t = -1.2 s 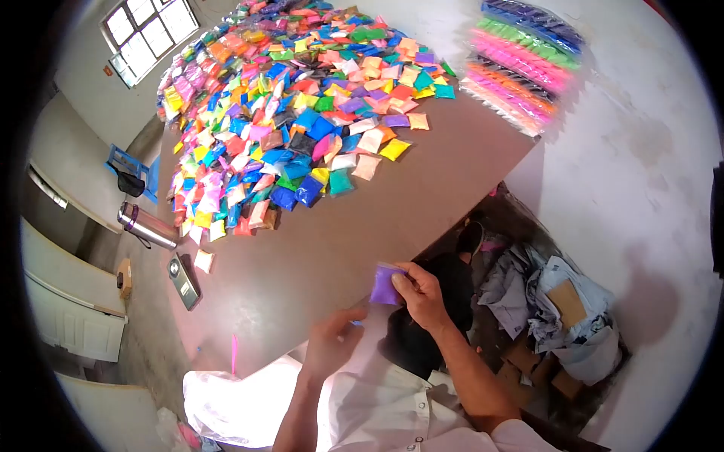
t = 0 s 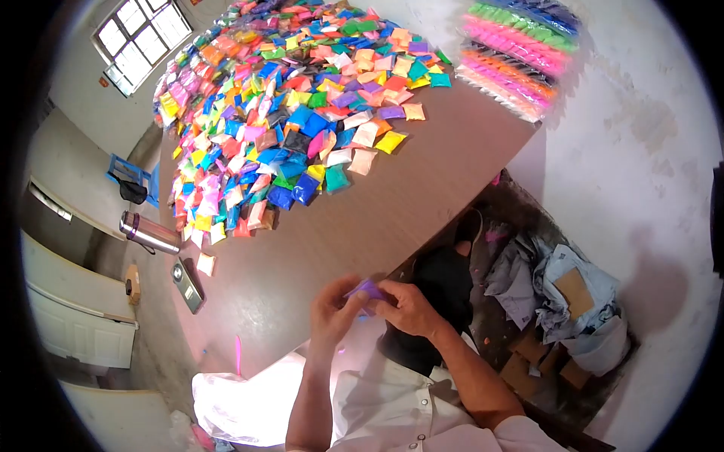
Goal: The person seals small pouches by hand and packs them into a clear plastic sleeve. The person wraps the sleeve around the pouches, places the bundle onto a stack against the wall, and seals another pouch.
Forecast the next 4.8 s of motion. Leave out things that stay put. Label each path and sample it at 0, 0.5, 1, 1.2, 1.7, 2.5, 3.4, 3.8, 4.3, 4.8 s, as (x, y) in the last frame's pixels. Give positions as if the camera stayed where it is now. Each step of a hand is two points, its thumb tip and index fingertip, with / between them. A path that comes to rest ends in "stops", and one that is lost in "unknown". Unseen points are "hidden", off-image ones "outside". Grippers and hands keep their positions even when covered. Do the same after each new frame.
left hand: (362, 289)/(361, 282) (364, 288)/(364, 291) (362, 282)/(363, 290) (355, 290)/(357, 294) (370, 296)/(370, 296) (379, 303)/(377, 297) (377, 296)/(374, 300) (362, 295)/(365, 298) (359, 290)/(361, 292) (363, 291)/(365, 290)
right hand: (371, 305)/(371, 295) (370, 307)/(374, 302) (370, 300)/(370, 297) (374, 297)/(374, 292) (386, 285)/(382, 283) (383, 287)/(377, 284) (381, 291)/(376, 288) (380, 291)/(377, 291) (374, 298)/(371, 292) (375, 292)/(372, 289)

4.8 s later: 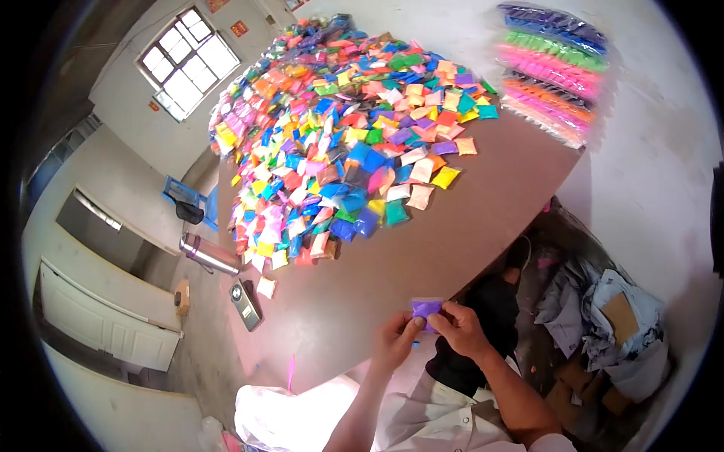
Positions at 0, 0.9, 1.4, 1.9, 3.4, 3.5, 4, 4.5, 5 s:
small purple pouch: (427, 312) (424, 312) (418, 330) (400, 336) (394, 253) (397, 251) (395, 252) (392, 261) (389, 268)
left hand: (418, 319)/(420, 318) (415, 315)/(421, 315) (414, 324)/(417, 323) (390, 323)/(394, 325) (387, 258)/(388, 263) stops
right hand: (430, 320)/(427, 317) (428, 316)/(425, 316) (427, 325)/(423, 320) (403, 326)/(403, 321) (396, 250)/(401, 247) (401, 249)/(405, 248) (398, 252)/(403, 251) (397, 254)/(398, 251) (395, 258)/(395, 252)

